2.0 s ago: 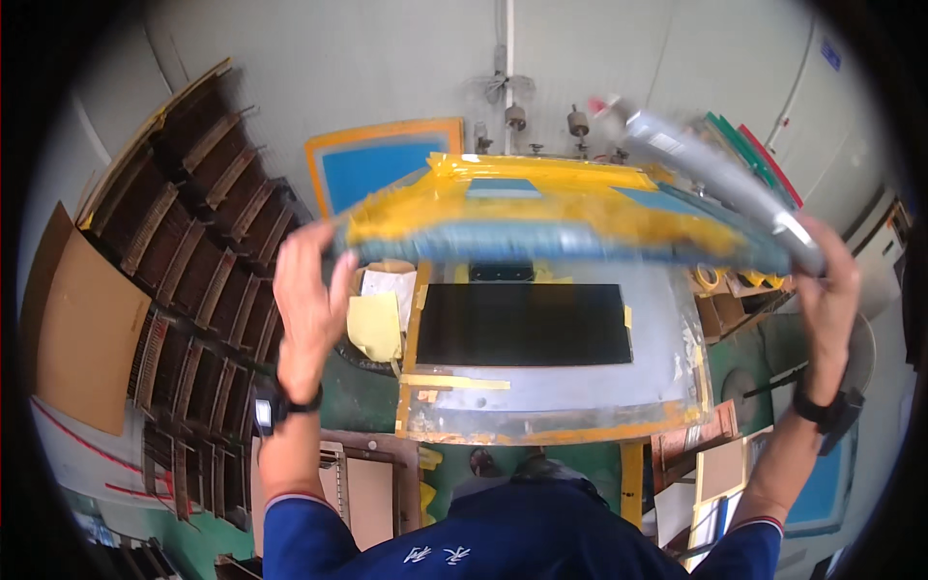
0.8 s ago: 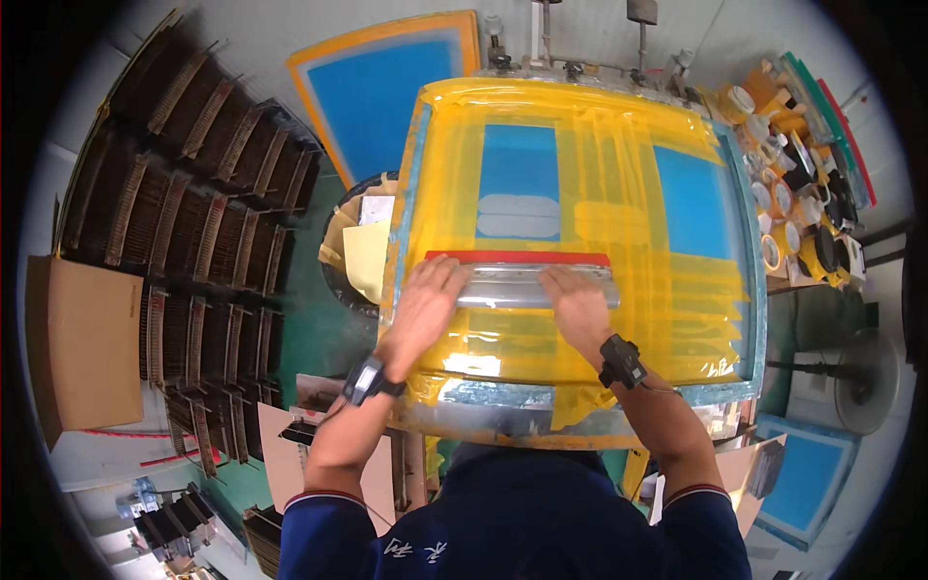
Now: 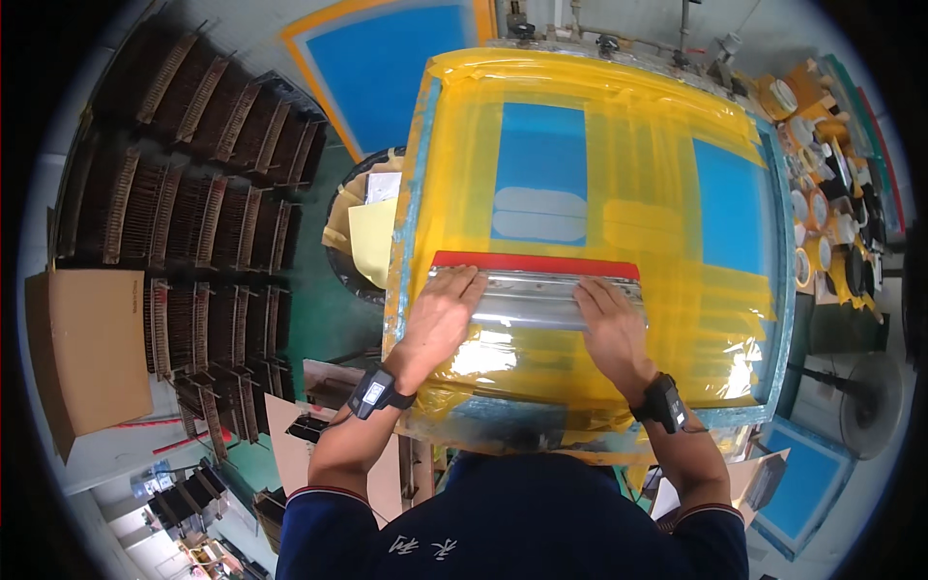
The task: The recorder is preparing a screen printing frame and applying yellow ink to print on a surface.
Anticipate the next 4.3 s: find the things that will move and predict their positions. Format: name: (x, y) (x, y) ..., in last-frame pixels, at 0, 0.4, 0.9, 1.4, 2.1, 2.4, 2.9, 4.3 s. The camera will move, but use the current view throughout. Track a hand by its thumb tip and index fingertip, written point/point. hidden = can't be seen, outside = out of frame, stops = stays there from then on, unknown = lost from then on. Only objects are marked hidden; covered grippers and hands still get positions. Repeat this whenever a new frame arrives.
metal squeegee with red blade: (535, 290) (529, 355) (527, 375) stops
black ink pot wrapped in yellow tape: hidden hidden hidden (869, 299) (869, 299) (869, 299) (869, 299) (860, 403)
left hand: (463, 305)/(479, 278) (457, 368)/(475, 340) (443, 402)/(453, 364) (387, 285)/(385, 252) unknown
right hand: (593, 317)/(585, 291) (584, 388)/(578, 361) (544, 441)/(550, 415) (675, 472)/(690, 461) (755, 515)/(769, 509) (739, 547)/(749, 543) (729, 560)/(737, 556) (744, 533)/(753, 527)

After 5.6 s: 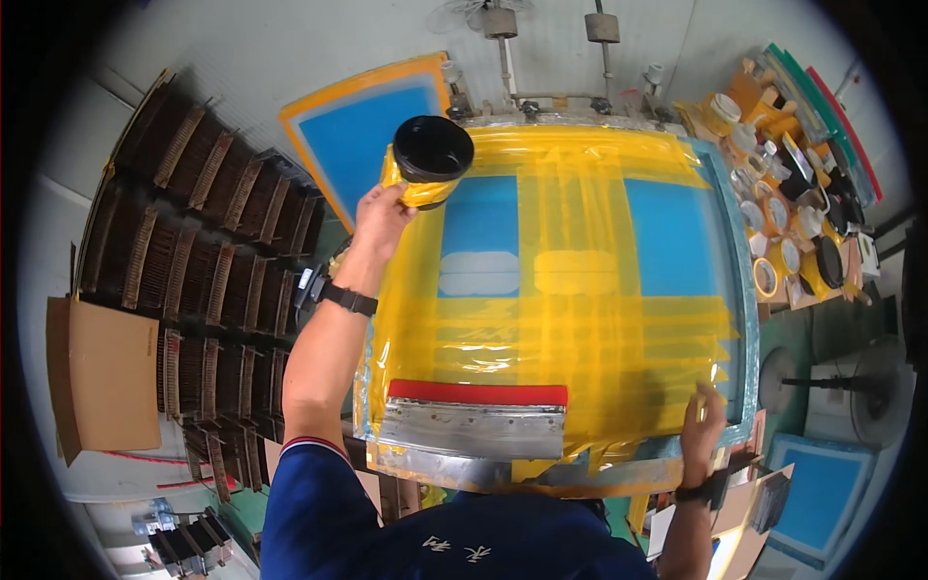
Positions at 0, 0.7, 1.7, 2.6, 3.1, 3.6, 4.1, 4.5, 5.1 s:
black ink pot wrapped in yellow tape: (429, 159) (331, 245) (413, 195) (435, 195) stops
wide yellow tape roll: (784, 255) (784, 255) (784, 255) (784, 255) (736, 296) (658, 350) (550, 406) (544, 426) (602, 389)
left hand: (401, 184)/(399, 187) (309, 304)/(320, 290) (383, 234)/(392, 225) (392, 253)/(399, 249) (406, 448)/(404, 436) (486, 462)/(469, 445) (514, 502)/(501, 482) (532, 486)/(523, 468) (592, 445)/(589, 431)
right hand: (697, 396)/(702, 381) (539, 190)/(555, 164) (647, 355)/(663, 324) (802, 335)/(808, 328) unknown

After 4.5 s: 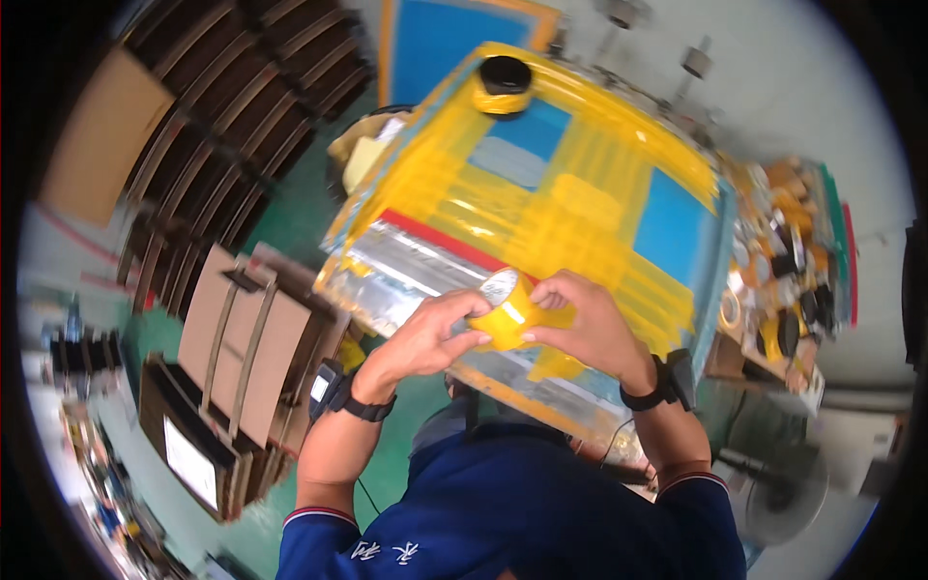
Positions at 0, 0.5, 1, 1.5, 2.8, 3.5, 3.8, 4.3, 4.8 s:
wide yellow tape roll: (506, 307) (571, 294) (574, 289) (583, 282) (400, 267) (437, 181) (427, 181) stops
long strip of yellow tape: hidden hidden hidden hidden (604, 378) (772, 418) (783, 368) (655, 308) (631, 270)
left hand: (486, 341)/(487, 316) (558, 323)/(561, 305) (565, 323)/(569, 316) (572, 318)/(574, 309) (414, 371)/(405, 333) (439, 200)/(445, 184) (599, 222)/(635, 191) (591, 366)/(601, 354) (576, 389)/(591, 371)
right hand: (529, 339)/(536, 299) (614, 326)/(625, 310) (621, 321)/(630, 314) (630, 304)/(643, 289) (833, 353)/(835, 354) (817, 290)/(817, 296) (799, 238)/(801, 246) (743, 192)/(752, 198) (666, 154)/(677, 152)

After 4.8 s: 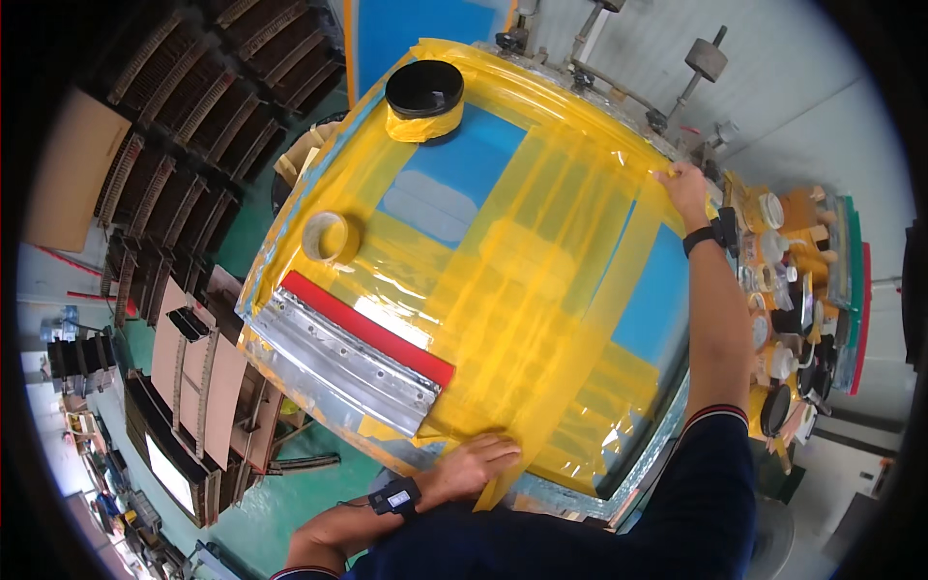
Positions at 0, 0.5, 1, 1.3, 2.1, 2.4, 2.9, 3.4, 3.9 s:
black ink pot wrapped in yellow tape: (423, 101) (423, 101) (423, 101) (423, 101) (423, 101) (423, 101) (429, 97) (471, 85) (534, 91)
left hand: (497, 471)/(516, 455) (513, 459)/(525, 443) (506, 477)/(514, 464) (502, 486)/(521, 472) (320, 233)/(325, 220) (342, 154)/(350, 151) (402, 121)/(411, 121) (431, 93)/(435, 92) (502, 96)/(503, 94)
right hand: (656, 175)/(672, 173) (658, 171)/(659, 165) (651, 170)/(666, 162) (660, 167)/(674, 165) (546, 458)/(553, 452) (447, 465)/(454, 460) (453, 479)/(461, 478) (478, 471)/(485, 470) (502, 490)/(510, 488)

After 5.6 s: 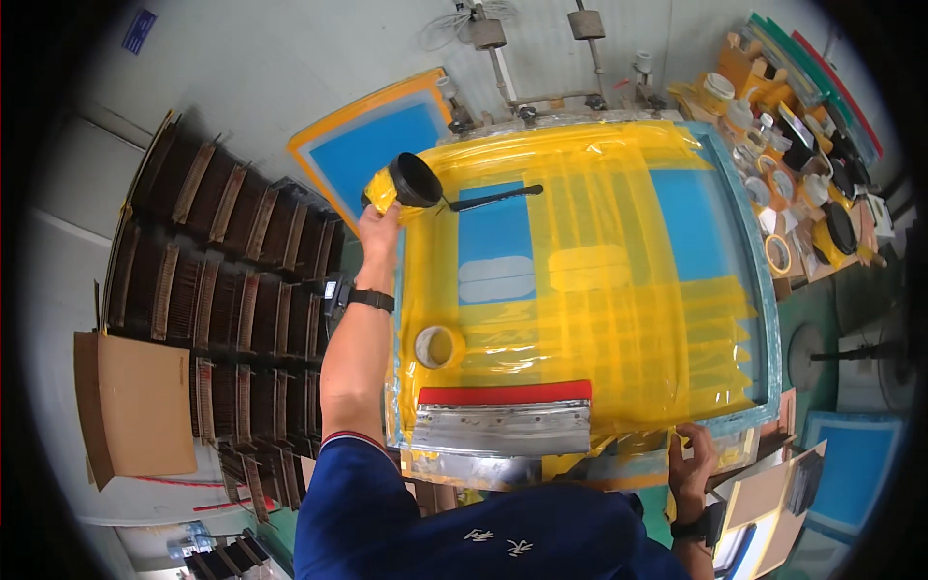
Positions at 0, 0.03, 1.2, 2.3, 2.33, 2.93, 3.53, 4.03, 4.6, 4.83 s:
black ink pot wrapped in yellow tape: (403, 187) (402, 187) (464, 160) (477, 167) (478, 168) (492, 176) (548, 192) (707, 212) (729, 200) (731, 199)
left hand: (399, 203)/(396, 202) (396, 203)/(394, 203) (430, 167)/(436, 168) (452, 191)/(460, 183) (452, 193)/(460, 185) (459, 198)/(467, 185) (507, 213)/(519, 190) (637, 217)/(654, 201) (656, 200)/(675, 188) (654, 203)/(673, 191)
right hand: (677, 440)/(681, 432) (677, 439)/(681, 432) (682, 450)/(687, 442) (678, 469)/(684, 464) (678, 471)/(683, 467) (678, 489)/(685, 486) (733, 466)/(742, 461) (793, 363)/(798, 357) (765, 283)/(771, 267) (762, 276)/(764, 266)

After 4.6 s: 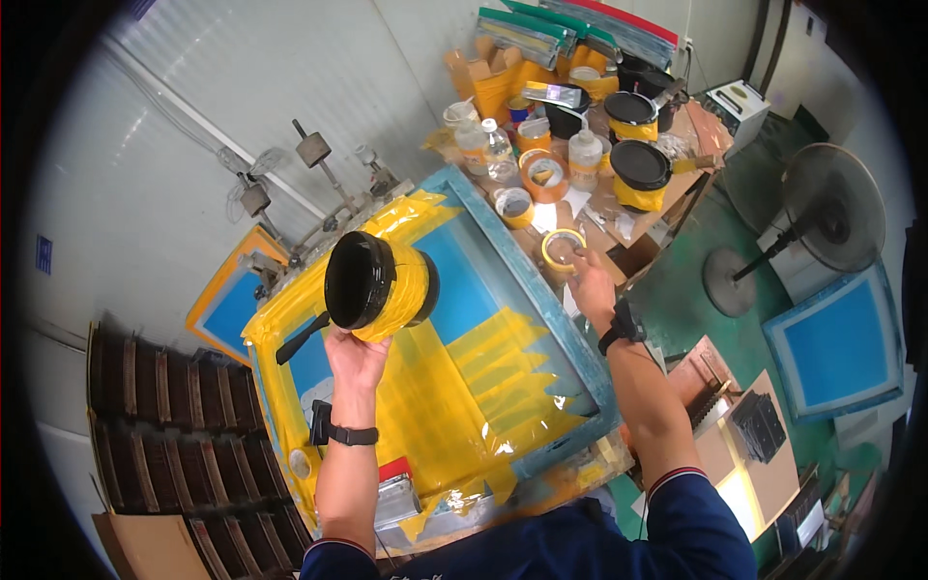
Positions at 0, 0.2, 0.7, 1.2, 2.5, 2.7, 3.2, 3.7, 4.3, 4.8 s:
black ink pot wrapped in yellow tape: (378, 286) (380, 286) (382, 285) (431, 261) (438, 270) (439, 271) (453, 268) (452, 265) (478, 243) (550, 219)
thin pale yellow tape roll: (563, 249) (565, 248) (539, 240) (535, 241) (535, 241) (535, 241) (535, 241) (535, 241) (535, 241) hidden
small white paper sheet: (577, 202) (577, 202) (577, 202) (577, 202) (580, 201) (575, 200) (586, 214) (573, 207) (577, 234) (595, 247)
left hand: (346, 312)/(359, 291) (346, 314)/(359, 293) (349, 311)/(364, 288) (390, 291)/(408, 269) (400, 297)/(417, 281) (402, 298)/(418, 281) (419, 297)/(434, 280) (419, 293)/(435, 275) (448, 274)/(463, 256) (520, 236)/(532, 229)
right hand: (572, 280)/(572, 261) (570, 273)/(568, 261) (548, 262)/(545, 253) (577, 239)/(578, 229) (572, 207)/(584, 211) (571, 207)/(588, 212) (590, 224)/(601, 222) (588, 206)/(598, 196) (603, 263)/(595, 253) (595, 256)/(597, 267)

